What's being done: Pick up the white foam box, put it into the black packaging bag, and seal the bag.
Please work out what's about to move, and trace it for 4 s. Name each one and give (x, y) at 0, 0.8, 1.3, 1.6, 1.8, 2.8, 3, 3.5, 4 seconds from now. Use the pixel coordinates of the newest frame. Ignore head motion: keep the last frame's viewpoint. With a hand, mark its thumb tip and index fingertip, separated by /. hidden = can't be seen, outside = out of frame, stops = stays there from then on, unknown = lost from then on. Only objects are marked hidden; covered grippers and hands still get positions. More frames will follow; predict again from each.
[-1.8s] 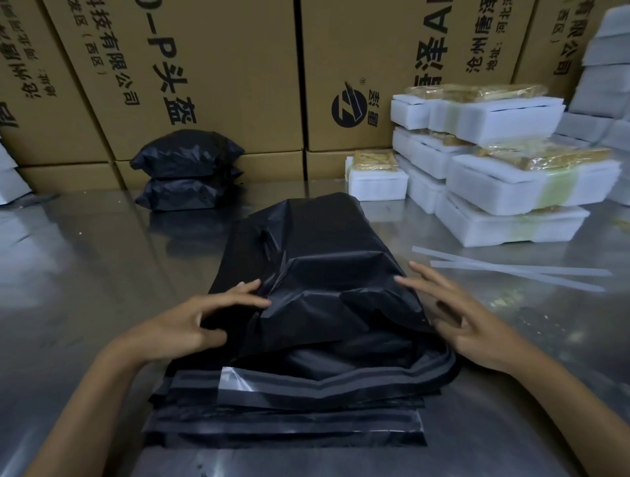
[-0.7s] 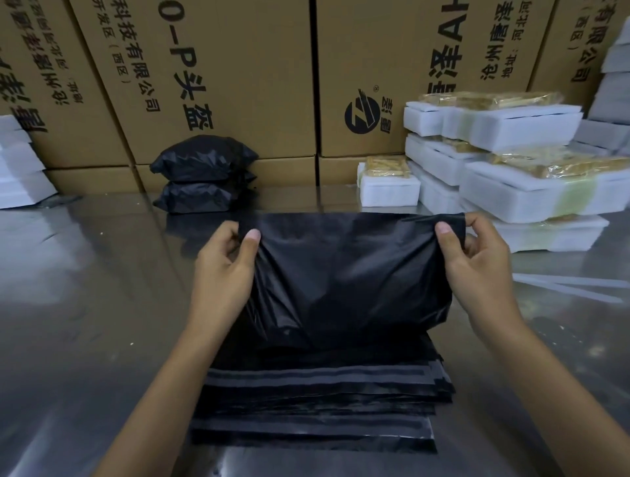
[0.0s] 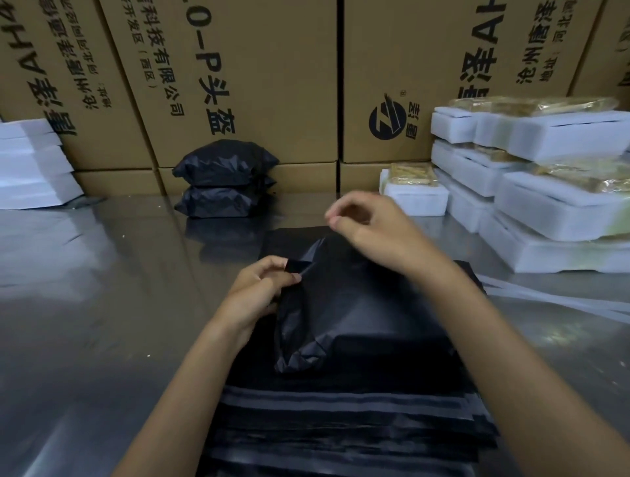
black packaging bag: (362, 305) (368, 306) (368, 307) (364, 308) (361, 309) (384, 309) (384, 310) (391, 312) (390, 308)
translucent adhesive liner strip: hidden hidden hidden hidden (285, 235) (438, 262) (460, 266) (479, 268) (552, 282)
left hand: (302, 277)/(297, 270) (295, 261)/(288, 248) (295, 266)/(285, 257) (292, 259)/(284, 244) (289, 257)/(276, 239) (303, 283)/(295, 290) (298, 285)/(292, 282) (445, 284)/(445, 271) (450, 285)/(430, 298)
right hand: (332, 222)/(325, 220) (301, 259)/(286, 264) (298, 258)/(292, 258) (288, 247)/(285, 249) (291, 239)/(288, 241) (422, 201)/(416, 201) (438, 221)/(432, 223) (488, 252)/(487, 255) (589, 275)/(579, 275)

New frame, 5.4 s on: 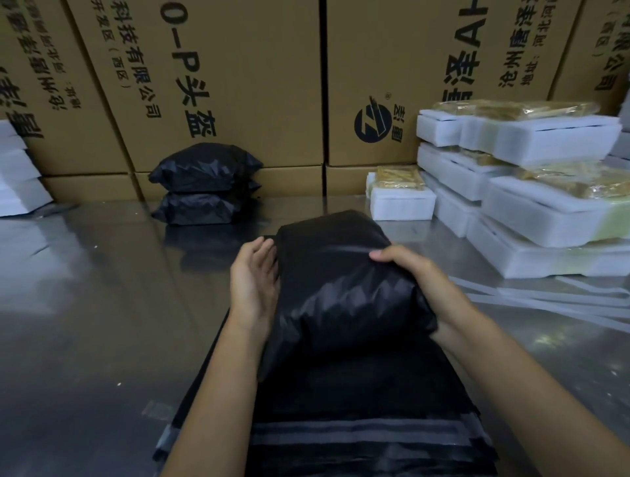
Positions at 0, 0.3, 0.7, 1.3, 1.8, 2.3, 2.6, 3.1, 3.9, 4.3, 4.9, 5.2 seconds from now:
black packaging bag: (340, 285) (282, 197) (272, 200) (279, 196) stops
white foam box with wooden pieces on top: (400, 195) (400, 195) (400, 195) (400, 195) (399, 194) (401, 185) (396, 198) (396, 197) (409, 217) (409, 211) (403, 208) (403, 203)
left hand: (259, 245)/(275, 238) (238, 256)/(246, 259) (256, 260)/(258, 256) (256, 268)/(261, 261) (258, 268)/(264, 258) (260, 266)/(267, 256) stops
right hand: (370, 258)/(359, 249) (307, 171)/(320, 176) (303, 217)/(309, 214) (263, 224)/(270, 221) (381, 217)/(395, 192) (388, 218)/(401, 208) (393, 205)/(401, 205) (405, 203)/(402, 205) (430, 212)/(424, 245) (419, 206)/(423, 226) (376, 227)/(407, 198) (392, 214)/(411, 198)

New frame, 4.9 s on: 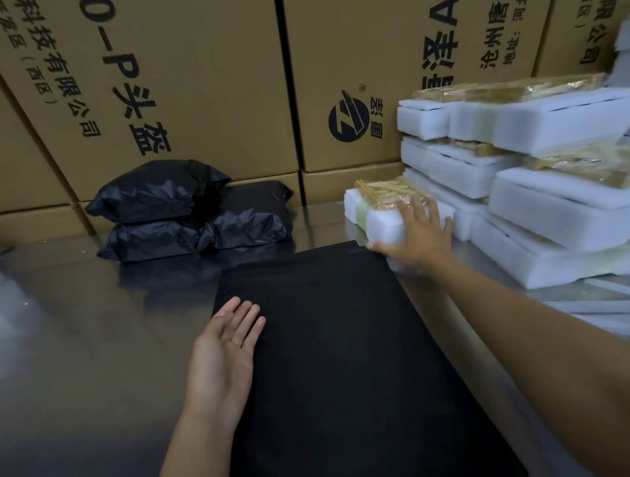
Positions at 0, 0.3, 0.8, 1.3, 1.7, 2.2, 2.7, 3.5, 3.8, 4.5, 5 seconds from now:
black packaging bag: (335, 359) (335, 359) (335, 359) (335, 359) (335, 359) (317, 362) (318, 335) (335, 355) (336, 344) (333, 358) (343, 362)
white foam box with wooden pieces on top: (396, 213) (396, 208) (328, 290) hidden (519, 292) (553, 311) (603, 280) (573, 280) (551, 291) (548, 301) (554, 292)
stack of flat black bags: (335, 379) (335, 379) (335, 379) (335, 379) (335, 379) (308, 409) (330, 386) outside stops
translucent adhesive liner strip: hidden hidden hidden outside outside outside outside (385, 465) (390, 431) (397, 450) outside
left hand: (233, 314)/(244, 297) (236, 314)/(246, 298) (280, 266)/(307, 267) (329, 290)/(344, 258) outside/(404, 375) outside/(513, 444) (474, 413)/(488, 366) (470, 422)/(427, 330) (355, 413)/(342, 393) (366, 410)/(356, 410) (409, 456)/(374, 430)
right hand: (369, 240)/(399, 202) (386, 223)/(404, 202) (348, 303)/(351, 249) (495, 274)/(420, 267) (558, 281)/(499, 278) (556, 290)/(509, 288) (613, 292)/(550, 279) (614, 285)/(553, 271) (593, 285)/(549, 280) (595, 289)/(548, 283) (610, 288)/(553, 277)

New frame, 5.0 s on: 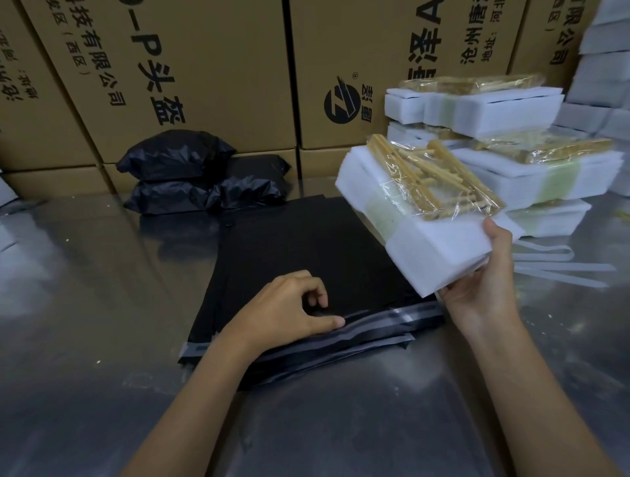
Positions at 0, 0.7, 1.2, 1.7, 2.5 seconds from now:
black packaging bag: (305, 261) (305, 255) (297, 250) (286, 245) (287, 237)
white foam box with wooden pieces on top: (425, 208) (418, 212) (409, 249) (399, 286) (383, 260)
translucent adhesive liner strip: (340, 331) (340, 305) hidden hidden hidden
left hand: (344, 322)/(325, 312) (300, 294)/(313, 247) unknown

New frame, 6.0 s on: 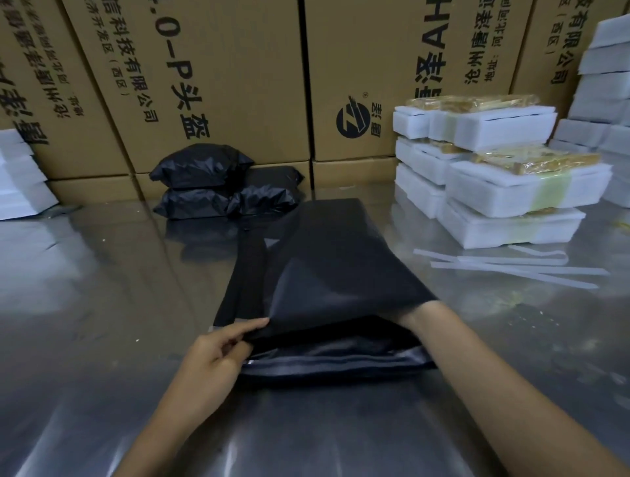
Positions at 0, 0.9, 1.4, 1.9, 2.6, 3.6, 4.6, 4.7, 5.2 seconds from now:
black packaging bag: (330, 275) (339, 294) (347, 293) (364, 293) (349, 290) (356, 266) (357, 277) (357, 276) (347, 278)
translucent adhesive liner strip: (330, 364) (344, 398) (363, 400) (396, 397) (365, 397) hidden hidden hidden hidden
left hand: (243, 344)/(274, 320) (342, 281)/(304, 234) (331, 274)/(310, 240) (330, 290)/(310, 265) (318, 303)/(299, 266) (262, 257)/(273, 246) (305, 262)/(304, 254) (299, 257)/(298, 257) (282, 252)/(282, 246)
right hand: (375, 298)/(363, 304) (339, 292)/(368, 236) (358, 274)/(367, 251) (388, 255)/(394, 240) (375, 298)/(390, 236) (453, 252)/(444, 243) (406, 258)/(412, 271) (412, 239)/(428, 239) (276, 224)/(270, 232)

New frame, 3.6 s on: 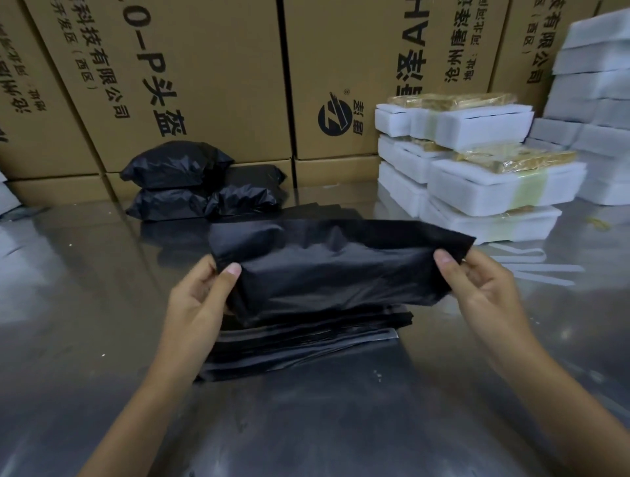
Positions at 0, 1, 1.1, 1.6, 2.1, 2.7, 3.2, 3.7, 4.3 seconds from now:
black packaging bag: (337, 270) (340, 279) (339, 279) (329, 281) (337, 278) (334, 277) (326, 276) (345, 284) (349, 278)
translucent adhesive liner strip: hidden hidden hidden hidden (258, 247) (255, 230) (306, 209) (376, 213) (429, 244)
left hand: (235, 264)/(248, 251) (286, 265)/(285, 257) (279, 260)/(278, 260) (261, 256)/(260, 250) (255, 248)/(237, 230) (265, 242)/(250, 228) (254, 229)/(251, 236) (266, 256)/(260, 266) (312, 241)/(322, 243)
right hand: (435, 253)/(426, 245) (389, 259)/(395, 272) (394, 240)/(410, 239) (254, 227)/(247, 235) (264, 253)/(253, 244) (255, 228)/(253, 229) (311, 182)/(307, 181) (391, 182)/(389, 180) (451, 229)/(446, 230)

